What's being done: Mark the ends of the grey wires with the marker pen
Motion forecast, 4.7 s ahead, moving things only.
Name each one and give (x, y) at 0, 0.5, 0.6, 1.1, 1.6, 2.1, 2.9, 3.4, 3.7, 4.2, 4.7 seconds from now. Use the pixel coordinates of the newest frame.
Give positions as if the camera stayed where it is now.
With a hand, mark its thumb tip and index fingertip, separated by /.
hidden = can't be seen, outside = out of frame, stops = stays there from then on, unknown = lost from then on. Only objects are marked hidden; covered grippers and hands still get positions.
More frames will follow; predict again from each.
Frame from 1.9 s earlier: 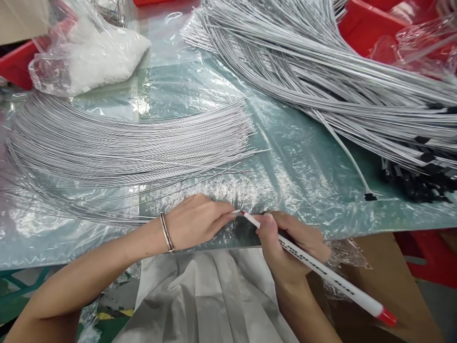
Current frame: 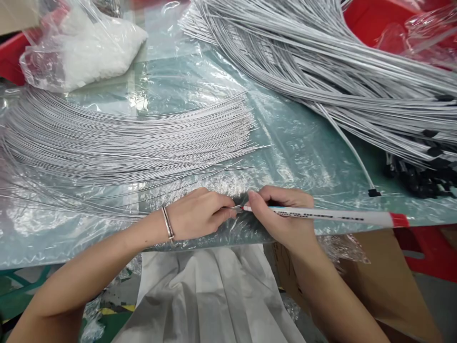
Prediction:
white marker pen with red ends: (325, 214) (315, 260) (314, 264) (302, 261) (304, 263) (307, 264) (340, 265) (339, 281) (398, 308) (323, 268) (317, 267)
small bunch of grey wires: (99, 210) (96, 209) (98, 209) (98, 210) (97, 211) (96, 211) (90, 224) (22, 276) (59, 264) (81, 240) (89, 233)
left hand: (234, 213)/(227, 225) (235, 211)/(231, 225) (236, 211)/(228, 227) (238, 212)/(223, 227) (237, 212)/(221, 228) (238, 212)/(222, 228) (235, 212)/(229, 215) (253, 226)/(235, 239) (247, 224)/(234, 212) (245, 220)/(234, 217) (245, 220)/(234, 217)
right hand: (249, 194)/(259, 217) (261, 217)/(261, 214) (257, 219)/(256, 221) (252, 216)/(252, 226) (254, 215)/(256, 231) (255, 217)/(260, 236) (286, 216)/(279, 222) (320, 223)/(287, 211) (378, 257)/(321, 233) (275, 221)/(271, 239) (270, 218)/(275, 243)

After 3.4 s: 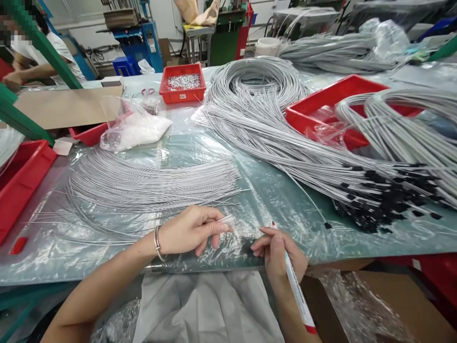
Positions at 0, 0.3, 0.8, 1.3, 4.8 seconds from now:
white marker pen with red ends: (292, 276) (315, 282) (283, 270) (279, 268) (294, 226)
small bunch of grey wires: (125, 238) (125, 245) (129, 239) (131, 237) (215, 227)
left hand: (230, 227)/(223, 239) (232, 234)/(226, 229) (235, 238)/(228, 237) (235, 239)/(228, 238) (163, 225)/(175, 218)
right hand: (275, 235)/(260, 231) (299, 250)/(277, 242) (253, 238)/(252, 252) (250, 236)/(255, 255) (268, 196)/(256, 224)

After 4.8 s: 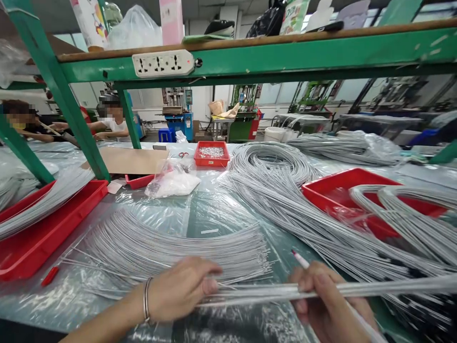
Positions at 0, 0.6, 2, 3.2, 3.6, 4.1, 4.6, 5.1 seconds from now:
white marker pen with red ends: (344, 301) (265, 222) outside outside outside outside outside outside
small bunch of grey wires: (261, 293) (166, 196) (177, 210) stops
small bunch of grey wires: hidden hidden hidden hidden (170, 285) (172, 279) (183, 287) (181, 283)
left hand: (216, 277)/(220, 273) (174, 199)/(171, 205) outside outside (227, 311)/(219, 285) (226, 281)/(218, 281) (248, 300)/(242, 319) (263, 291)/(258, 306)
right hand: (316, 268)/(307, 295) (246, 208)/(238, 215) (355, 319)/(347, 310) (351, 313)/(346, 307) (353, 310)/(348, 305) (353, 308)/(344, 304) (293, 311)/(278, 301) (295, 308)/(295, 276)

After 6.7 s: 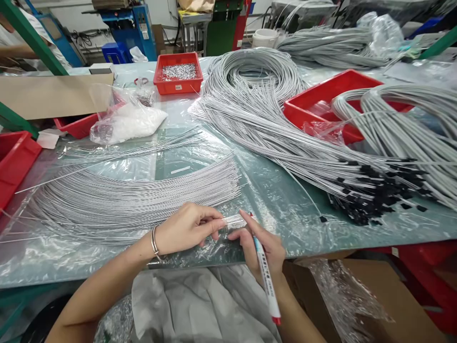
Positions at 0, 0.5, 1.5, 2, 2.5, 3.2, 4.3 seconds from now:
white marker pen with red ends: (264, 268) (269, 265) (270, 258) (268, 253) (249, 264) (268, 261) (292, 267)
small bunch of grey wires: (121, 239) (119, 237) (115, 236) (117, 238) (119, 239) (121, 238) (131, 232)
left hand: (227, 223)/(224, 234) (228, 230)/(219, 246) (225, 232)/(218, 245) (226, 231)/(216, 246) (226, 225)/(221, 236) (229, 234)/(218, 245) (233, 237)/(222, 249)
right hand: (242, 232)/(239, 210) (234, 232)/(237, 241) (230, 230)/(238, 247) (231, 222)/(238, 246) (233, 232)/(234, 209) (232, 226)/(240, 246) (259, 233)/(254, 237)

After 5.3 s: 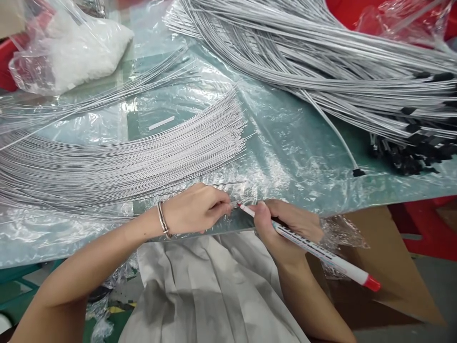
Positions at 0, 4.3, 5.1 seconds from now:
white marker pen with red ends: (307, 246) (349, 267) (380, 281)
right hand: (257, 206)/(256, 225) (308, 224)/(307, 220) (355, 229)/(348, 227)

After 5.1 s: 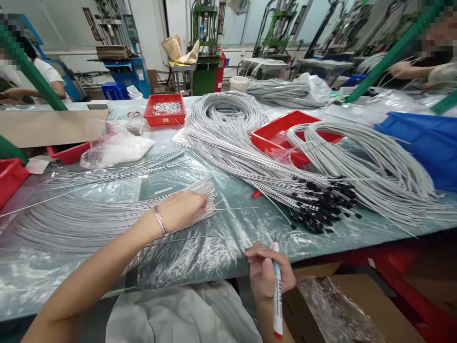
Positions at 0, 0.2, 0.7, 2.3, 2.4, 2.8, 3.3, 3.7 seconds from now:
white marker pen with red ends: (277, 288) (275, 288) (270, 285) (267, 285) (267, 285) (267, 282) (268, 283) (267, 275)
small bunch of grey wires: hidden hidden hidden hidden hidden (96, 249) (96, 249) (99, 238)
left hand: (205, 210)/(200, 213) (154, 221)/(145, 228) (162, 227)/(156, 221) unknown
right hand: (265, 257)/(259, 254) (263, 257)/(257, 254) (260, 255)/(254, 252) (255, 253)/(252, 251) (256, 253)/(253, 250) (257, 251)/(253, 249) (257, 253)/(252, 249) (243, 240)/(238, 237)

